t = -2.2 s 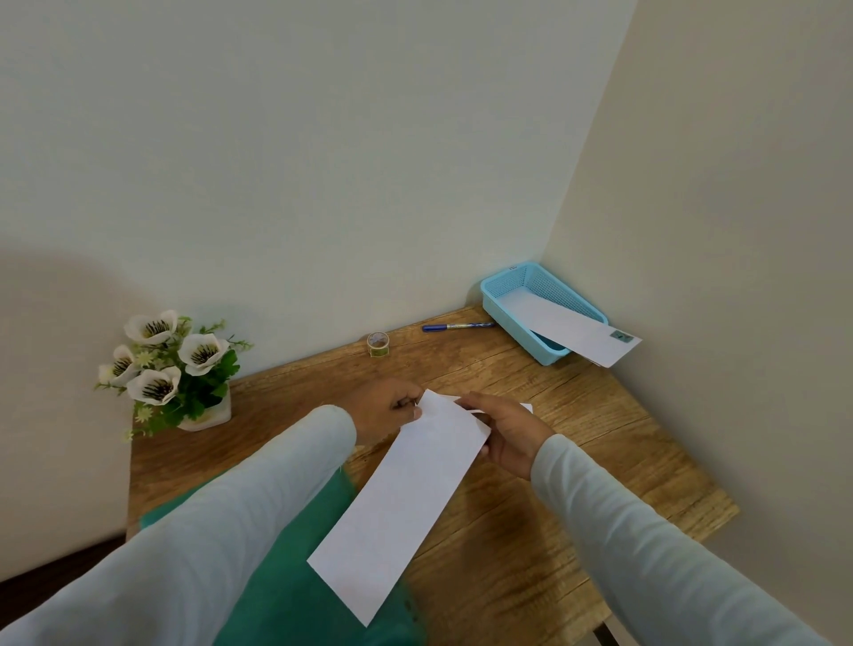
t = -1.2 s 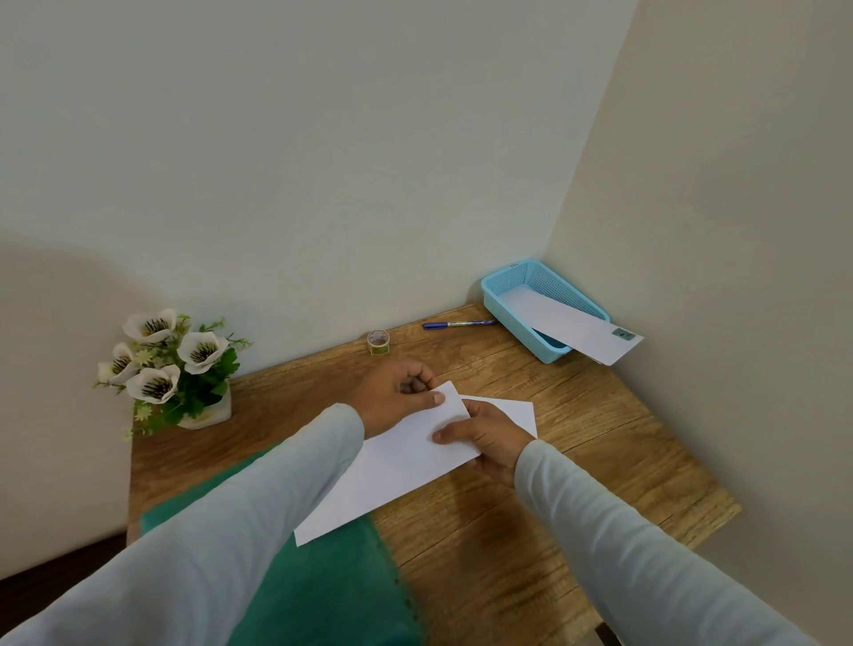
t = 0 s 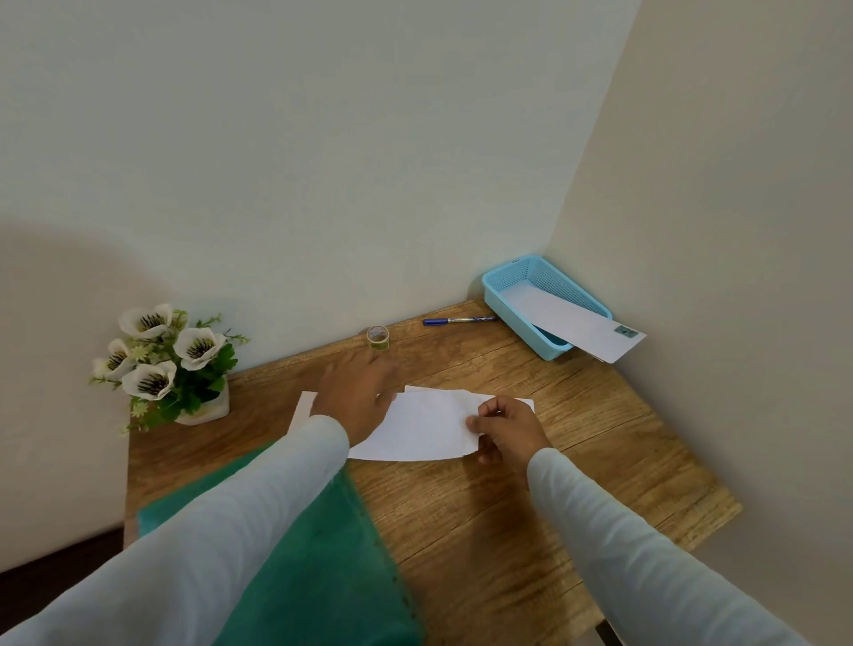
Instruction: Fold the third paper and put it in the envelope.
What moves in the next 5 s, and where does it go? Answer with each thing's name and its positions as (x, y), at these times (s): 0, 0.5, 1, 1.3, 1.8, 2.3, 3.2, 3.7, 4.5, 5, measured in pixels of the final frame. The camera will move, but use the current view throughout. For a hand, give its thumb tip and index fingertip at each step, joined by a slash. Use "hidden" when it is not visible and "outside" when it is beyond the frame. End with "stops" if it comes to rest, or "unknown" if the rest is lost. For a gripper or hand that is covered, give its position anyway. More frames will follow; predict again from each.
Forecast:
white envelope: (389, 425) (356, 409) (359, 405) (357, 405) (359, 405) (349, 404) (342, 406) (344, 405) (349, 398) (377, 393)
folded white paper: (485, 400) (485, 400) (462, 412) (466, 418) (477, 436) (495, 427) (497, 429) (488, 436) (459, 433) (464, 432)
left hand: (396, 390)/(404, 370) (458, 434)/(437, 422) (430, 424)/(429, 428) (436, 434)/(434, 434) (440, 434)/(435, 435) (428, 423)/(430, 414) (420, 408)/(422, 389) (421, 406)/(425, 389) (421, 412)/(430, 393) (444, 417)/(456, 398)
right hand: (469, 425)/(475, 421) (447, 412)/(437, 424) (459, 431)/(466, 392) (455, 441)/(462, 387) (452, 452)/(474, 398) (493, 397)/(491, 390) (492, 397)/(489, 386) (484, 403)/(480, 394) (465, 418)/(463, 394) (467, 412)/(466, 387)

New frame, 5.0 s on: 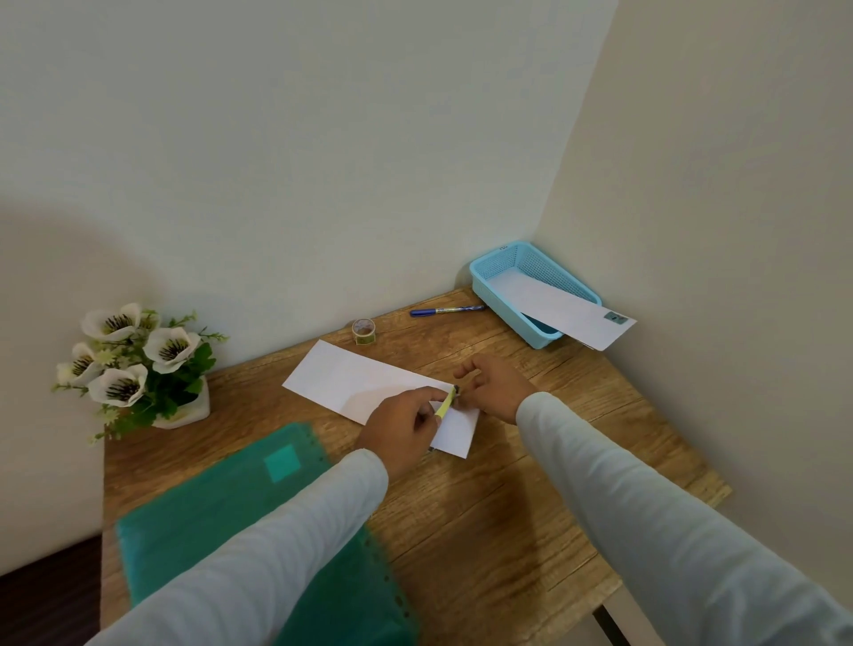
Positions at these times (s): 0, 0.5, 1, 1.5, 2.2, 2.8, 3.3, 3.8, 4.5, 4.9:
white envelope: (365, 389) (371, 387) (367, 387) (369, 389) (371, 389) (420, 347) (422, 301) (430, 346) (431, 351) (430, 358)
left hand: (434, 412)/(446, 392) (442, 408)/(453, 389) (438, 403)/(450, 381) (440, 402)/(452, 378) (444, 395)/(454, 371) (413, 282)/(423, 269) (406, 240)/(418, 230) (401, 297)/(405, 279) (411, 273)/(415, 259) (425, 290)/(432, 293)
right hand: (457, 406)/(456, 379) (457, 410)/(458, 391) (455, 411)/(451, 400) (446, 405)/(444, 392) (446, 399)/(441, 394) (445, 263)/(439, 272) (464, 264)/(460, 248) (452, 307)/(450, 295) (446, 299)/(452, 280) (442, 289)/(440, 289)

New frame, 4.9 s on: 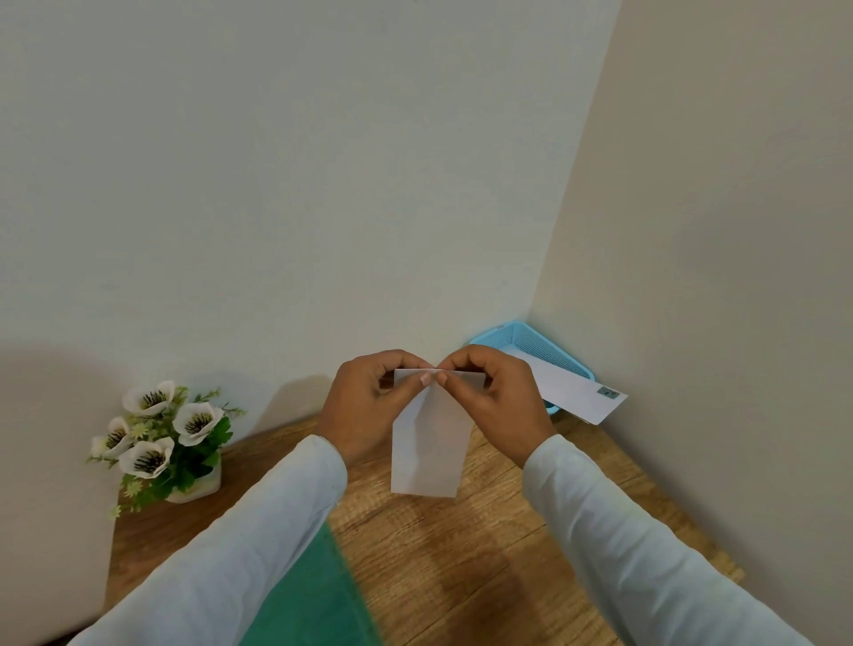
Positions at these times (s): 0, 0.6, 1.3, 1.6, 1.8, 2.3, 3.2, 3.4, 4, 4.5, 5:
white envelope: (432, 432) (457, 460) (471, 506) (470, 506) (475, 505) (472, 505) (472, 511) (474, 506) (475, 508) (473, 508) (475, 515)
left hand: (427, 370)/(434, 372) (388, 403)/(397, 405) (391, 491)/(396, 470) (390, 503)/(395, 493) (390, 508)/(395, 502) (386, 497)/(398, 484) (376, 527)/(393, 506) (378, 526)/(392, 502) (385, 510)/(398, 480) (377, 527)/(389, 499) (379, 528)/(389, 503)
right hand: (442, 369)/(441, 369) (462, 429)/(461, 419) (465, 477)/(457, 463) (461, 479)/(453, 463) (422, 516)/(402, 482) (430, 501)/(407, 457) (425, 511)/(400, 462) (410, 536)/(388, 489) (421, 498)/(402, 460) (428, 522)/(397, 475) (433, 538)/(422, 491)

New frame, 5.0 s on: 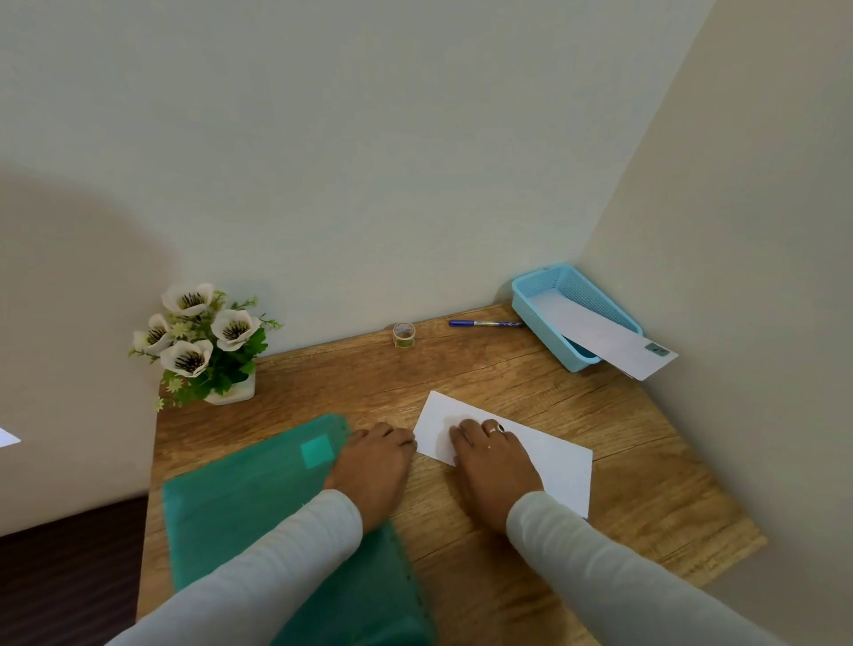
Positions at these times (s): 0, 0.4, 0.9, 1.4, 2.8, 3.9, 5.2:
white envelope: (504, 452) (489, 433) (465, 431) (454, 432) (448, 436) (448, 436) (450, 427)
small roll of stamps: (404, 334) (404, 334) (404, 334) (404, 334) (444, 400) (427, 373) (406, 336)
green postage stamp: hidden hidden hidden hidden (452, 405) (461, 408) (513, 406)
left hand: (407, 451)/(418, 430) (426, 440)/(435, 409) (400, 441)/(403, 405) (409, 413)/(410, 394) (450, 403)/(447, 407) (418, 368)/(426, 361) (491, 421)/(502, 392)
right hand: (458, 467)/(451, 422) (442, 464)/(442, 422) (460, 442)/(463, 406) (441, 444)/(443, 410) (451, 409)/(453, 400) (469, 407)/(471, 408) (523, 402)/(522, 406)

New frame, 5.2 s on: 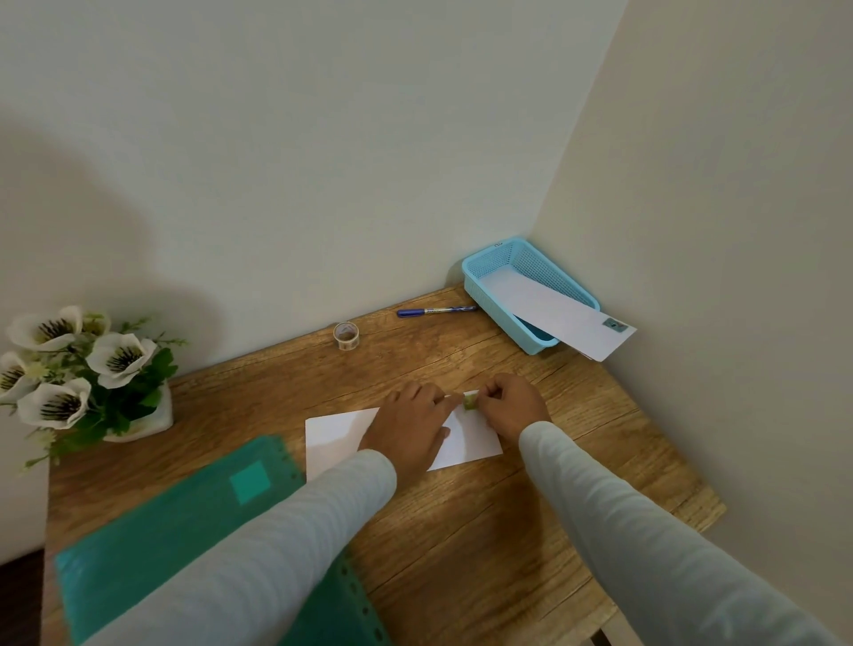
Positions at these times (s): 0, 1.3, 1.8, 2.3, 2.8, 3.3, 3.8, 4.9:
green postage stamp: (471, 400) (470, 399) (470, 396) (469, 399) (468, 400) (470, 399) (469, 399) (451, 407)
left hand: (448, 421)/(457, 387) (442, 425)/(454, 395) (444, 424)/(448, 394) (444, 425)/(447, 393) (445, 423)/(447, 392) (445, 425)/(448, 394) (443, 425)/(445, 395) (404, 463)/(397, 403)
right hand: (481, 394)/(480, 399) (481, 388)/(488, 391) (461, 391)/(482, 398) (458, 395)/(481, 396) (478, 397)/(489, 399) (460, 398)/(483, 397) (476, 396)/(488, 398) (450, 439)/(468, 401)

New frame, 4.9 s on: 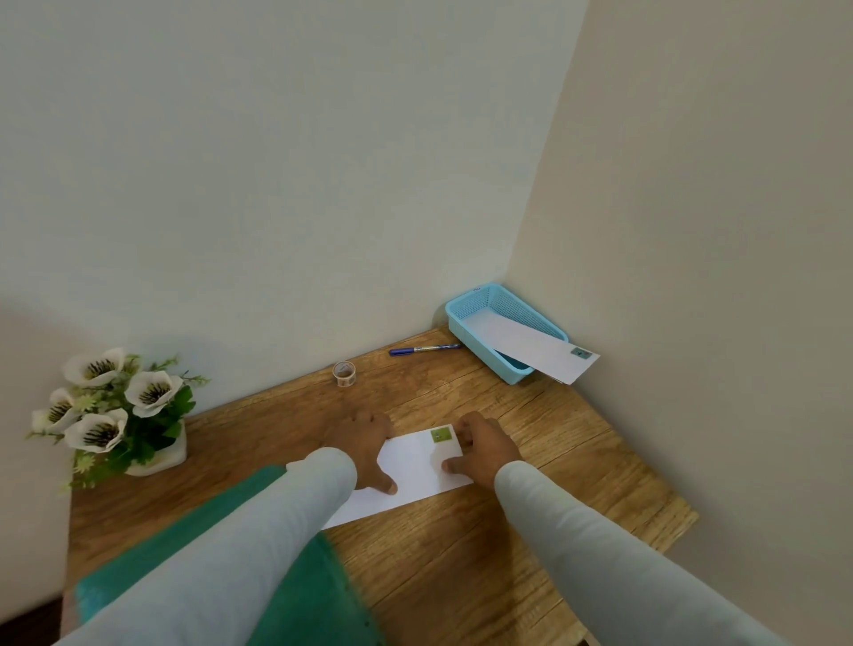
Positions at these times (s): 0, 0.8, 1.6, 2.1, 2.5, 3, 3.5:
white envelope: (388, 477) (429, 405) (560, 349) (533, 346) stops
green postage stamp: (441, 434) (500, 381) (631, 365) (581, 354) stops
left hand: (399, 486)/(392, 432) (377, 396)/(376, 380) (461, 345)/(453, 319) (452, 366)/(450, 340) (449, 382)/(447, 356) (362, 436)/(350, 409) (336, 530)/(308, 483)
right hand: (441, 463)/(457, 427) (501, 386)/(500, 382) (626, 375)/(618, 375) (599, 375)/(616, 358) (592, 367)/(600, 354) (460, 433)/(464, 398) (389, 550)/(400, 492)

